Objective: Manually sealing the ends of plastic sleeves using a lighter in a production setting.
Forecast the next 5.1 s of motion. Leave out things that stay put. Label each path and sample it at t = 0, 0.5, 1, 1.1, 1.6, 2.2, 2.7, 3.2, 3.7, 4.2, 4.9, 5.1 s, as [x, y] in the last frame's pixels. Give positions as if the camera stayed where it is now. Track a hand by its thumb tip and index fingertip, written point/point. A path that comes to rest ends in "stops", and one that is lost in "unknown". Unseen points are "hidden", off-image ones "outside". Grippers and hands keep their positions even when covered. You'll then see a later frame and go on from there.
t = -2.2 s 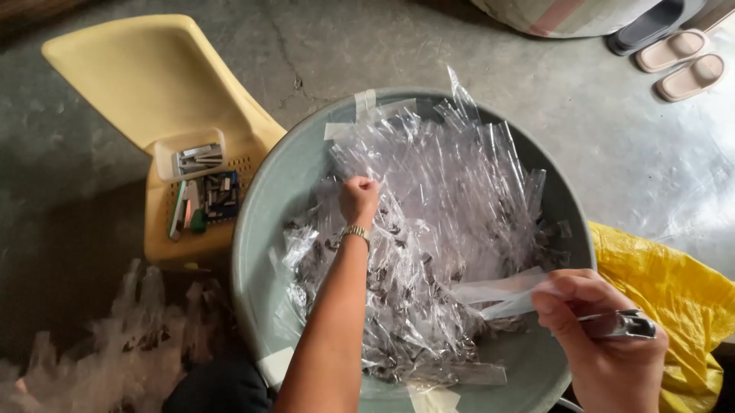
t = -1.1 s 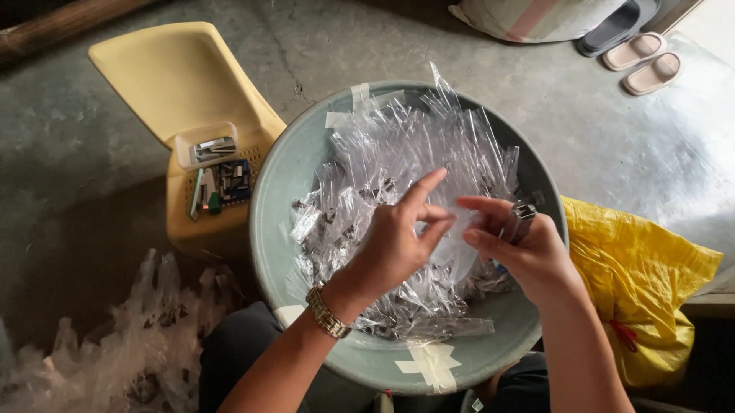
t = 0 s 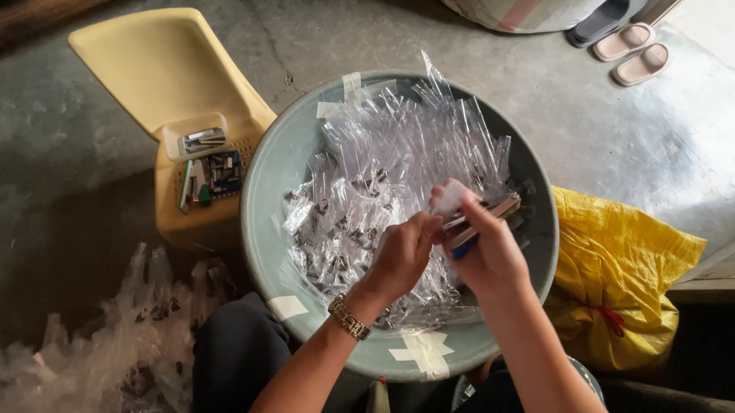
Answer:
metal stapler with blue tip: [485, 218] [505, 187] [465, 202] [451, 200] [459, 202] [528, 209] [499, 195] [502, 190] [504, 187] [536, 180] [501, 186] [517, 183]
bunch of clear plastic sleeves: [441, 212] [445, 266] [50, 298] [86, 345] hidden hidden hidden hidden hidden hidden hidden hidden
bunch of clear plastic sleeves: hidden hidden hidden hidden hidden [457, 211] [440, 211] [438, 220] [435, 217] [456, 211] [435, 210] [443, 216]
left hand: [445, 220]/[442, 241] [458, 296]/[451, 291] [86, 324]/[69, 333] [115, 364]/[88, 380] [212, 198]/[206, 180] [349, 154]/[352, 157] [395, 158]/[381, 147] [419, 192]/[408, 186] [413, 197]/[420, 164] [414, 211]/[419, 169] [444, 215]/[449, 236] [437, 213]/[443, 245]
right hand: [464, 195]/[449, 185] [489, 160]/[478, 204] [442, 204]/[443, 206] [436, 205]/[437, 207] [431, 211]/[433, 207] [481, 208]/[477, 210] [453, 195]/[460, 169] [458, 192]/[458, 177] [462, 188]/[461, 175] [496, 181]/[498, 178] [449, 193]/[456, 186] [474, 176]/[476, 155]

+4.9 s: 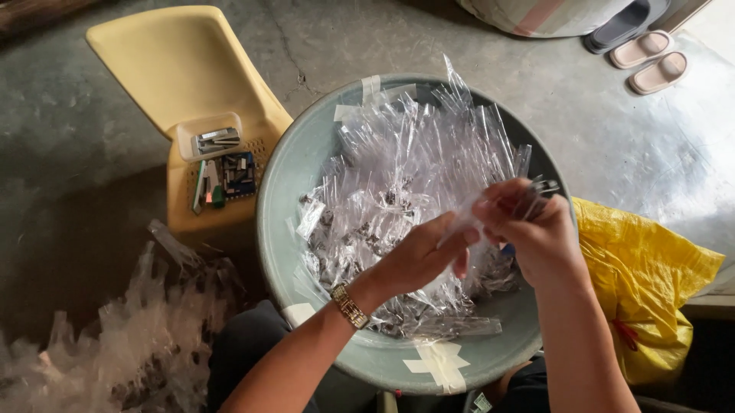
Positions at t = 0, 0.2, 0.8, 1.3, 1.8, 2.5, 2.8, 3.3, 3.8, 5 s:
metal stapler with blue tip: [532, 203] [549, 201] [523, 193] [528, 193] [395, 266] [493, 232] [505, 221] [530, 226] [529, 219] [519, 222]
bunch of clear plastic sleeves: [462, 225] [469, 231] [472, 243] [142, 203] [124, 338] hidden hidden hidden hidden hidden
bunch of clear plastic sleeves: hidden hidden hidden hidden hidden [440, 245] [436, 224] [458, 237] stops
left hand: [474, 232]/[476, 252] [466, 228]/[468, 261] [468, 255]/[468, 274] [170, 262]/[173, 248] [165, 353]/[111, 350] [356, 205]/[355, 207] [358, 193]/[356, 196] [349, 196]/[353, 199] [395, 166]/[389, 149] [464, 226]/[465, 225]
right hand: [476, 208]/[484, 200] [504, 192]/[505, 169] [513, 165]/[490, 209] [499, 179]/[501, 193] [392, 278]/[401, 275] [453, 246]/[455, 245] [463, 233]/[464, 224] [488, 233]/[483, 234] [488, 225]/[493, 218] [472, 231]/[474, 213]

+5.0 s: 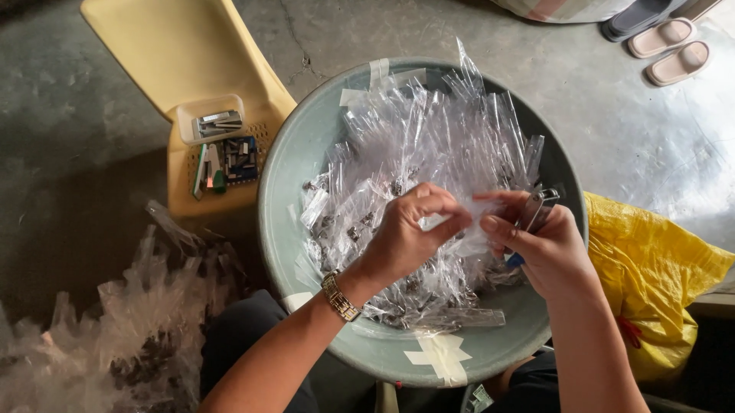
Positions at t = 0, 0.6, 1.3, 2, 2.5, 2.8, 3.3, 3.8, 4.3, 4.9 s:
metal stapler with blue tip: [532, 216] [580, 222] [534, 214] [527, 218] [501, 222] [515, 196] [512, 189] [418, 184] [631, 224] [597, 223]
bunch of clear plastic sleeves: [469, 227] [484, 206] [468, 241] [457, 240] [448, 216] [464, 248] [75, 253] [138, 275] hidden hidden
bunch of clear plastic sleeves: hidden hidden hidden hidden hidden hidden hidden hidden [512, 221] [494, 214]
left hand: [474, 219]/[474, 217] [397, 207]/[390, 183] [433, 169]/[426, 152] [476, 257]/[475, 215] [450, 223]/[451, 246] [473, 259]/[475, 276] [103, 288]/[106, 303] [151, 291]/[118, 282] [479, 245]/[467, 247] [373, 165]/[372, 178]
right hand: [481, 224]/[484, 205] [520, 217]/[526, 211] [495, 223]/[486, 188] [470, 233]/[481, 224] [481, 197]/[466, 187] [498, 170]/[485, 215] [486, 187]/[483, 188] [416, 182]/[418, 188] [574, 198]/[581, 198] [538, 213]/[538, 203]

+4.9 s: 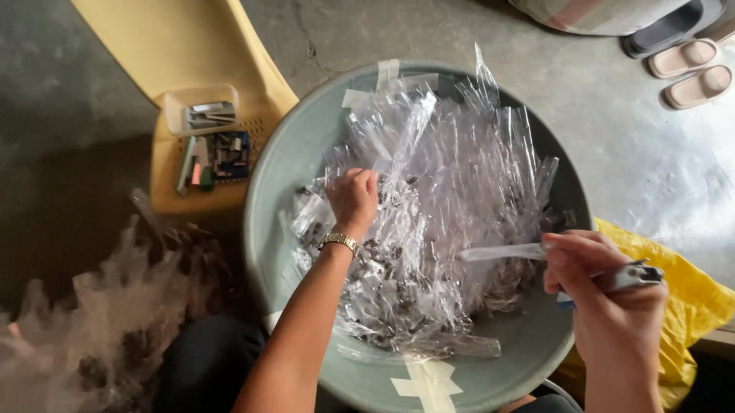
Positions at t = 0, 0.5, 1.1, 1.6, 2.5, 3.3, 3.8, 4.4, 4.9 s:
metal stapler with blue tip: [620, 279] [539, 249] [532, 255] [543, 268] [670, 303] [556, 246] [572, 259] [525, 266] [559, 244]
bunch of clear plastic sleeves: [503, 252] [470, 267] [465, 275] [479, 288] [563, 268] [479, 254] [480, 267] [469, 280] [485, 267]
left hand: [375, 176]/[372, 189] [454, 214]/[440, 200] [468, 254]/[460, 235] [485, 282]/[474, 253] [412, 146]/[385, 118] [470, 232]/[451, 200] [465, 241]/[460, 224] [503, 341]/[486, 198] [487, 264]/[484, 300]
right hand: [553, 257]/[554, 246] [483, 244]/[491, 215] [475, 261]/[477, 241] [482, 276]/[489, 266] [597, 277]/[607, 279] [502, 238]/[507, 210] [511, 262]/[518, 219] [463, 289]/[478, 277] [520, 215]/[518, 201]

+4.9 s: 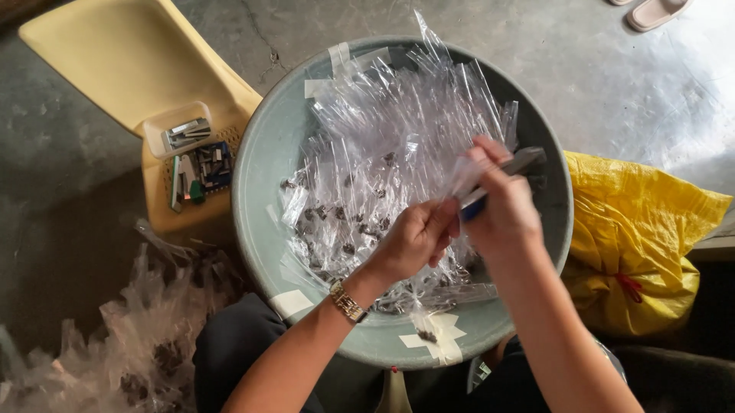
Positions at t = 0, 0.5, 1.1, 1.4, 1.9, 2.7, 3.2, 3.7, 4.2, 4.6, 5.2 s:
metal stapler with blue tip: [511, 170] [502, 157] [395, 150] [365, 147] [511, 181] [509, 177] [522, 177] [561, 184] [641, 189] [551, 180] [511, 187]
bunch of clear plastic sleeves: [450, 206] [446, 242] [112, 349] hidden hidden hidden hidden hidden hidden hidden hidden
bunch of clear plastic sleeves: hidden hidden hidden hidden [441, 203] [456, 205] [465, 218] [482, 228] [528, 172] [486, 210] [454, 227]
left hand: [450, 202]/[456, 237] [455, 257]/[451, 271] [140, 377]/[125, 380] [146, 360]/[114, 365] [329, 140]/[310, 132] [435, 179]/[427, 148] [453, 217]/[461, 183] [476, 268]/[461, 273] [414, 159]/[401, 154] [417, 146]/[416, 149] [452, 246]/[431, 165]
right hand: [470, 151]/[469, 140] [479, 138]/[475, 173] [378, 158]/[381, 165] [361, 158]/[369, 155] [469, 183]/[466, 183] [463, 176]/[467, 158] [475, 183]/[481, 167] [505, 203]/[505, 199] [558, 184]/[571, 186] [499, 188]/[506, 182] [457, 206]/[470, 197]

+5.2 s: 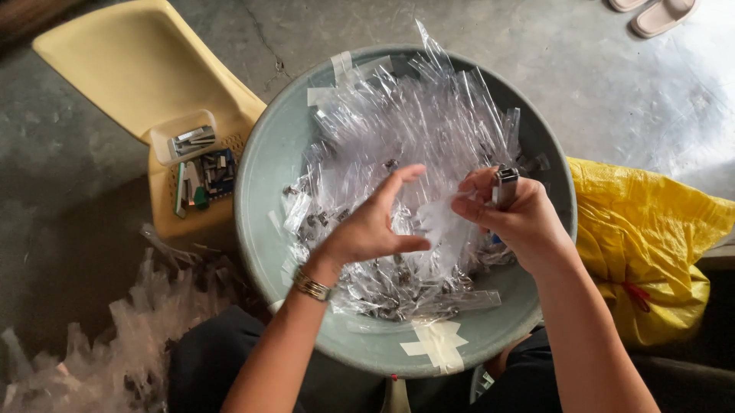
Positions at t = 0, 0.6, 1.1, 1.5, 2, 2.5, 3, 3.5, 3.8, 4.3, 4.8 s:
metal stapler with blue tip: [504, 189] [535, 171] [484, 187] [499, 172] [406, 335] [566, 189] [597, 176] [517, 187] [531, 183] [523, 185] [505, 198]
bunch of clear plastic sleeves: [448, 229] [449, 213] [436, 238] [382, 244] [146, 361] hidden hidden hidden hidden hidden hidden
bunch of clear plastic sleeves: hidden hidden hidden hidden hidden [490, 205] [505, 181] [462, 209] [467, 214] [459, 209] [448, 216]
left hand: [445, 248]/[425, 169] [454, 207]/[463, 240] [451, 235]/[451, 251] [355, 284]/[361, 298] [171, 372]/[134, 391] [333, 173]/[331, 151] [410, 164]/[407, 170] [450, 198]/[440, 183] [450, 210]/[445, 203] [447, 209]/[445, 212] [439, 203]/[436, 206]
right hand: [451, 209]/[464, 199] [488, 163]/[491, 141] [478, 147]/[463, 186] [483, 141]/[475, 172] [401, 319]/[407, 325] [512, 175]/[513, 177] [540, 168]/[541, 163] [469, 186]/[469, 167] [489, 171]/[488, 168] [479, 184]/[480, 178] [458, 207]/[460, 182]

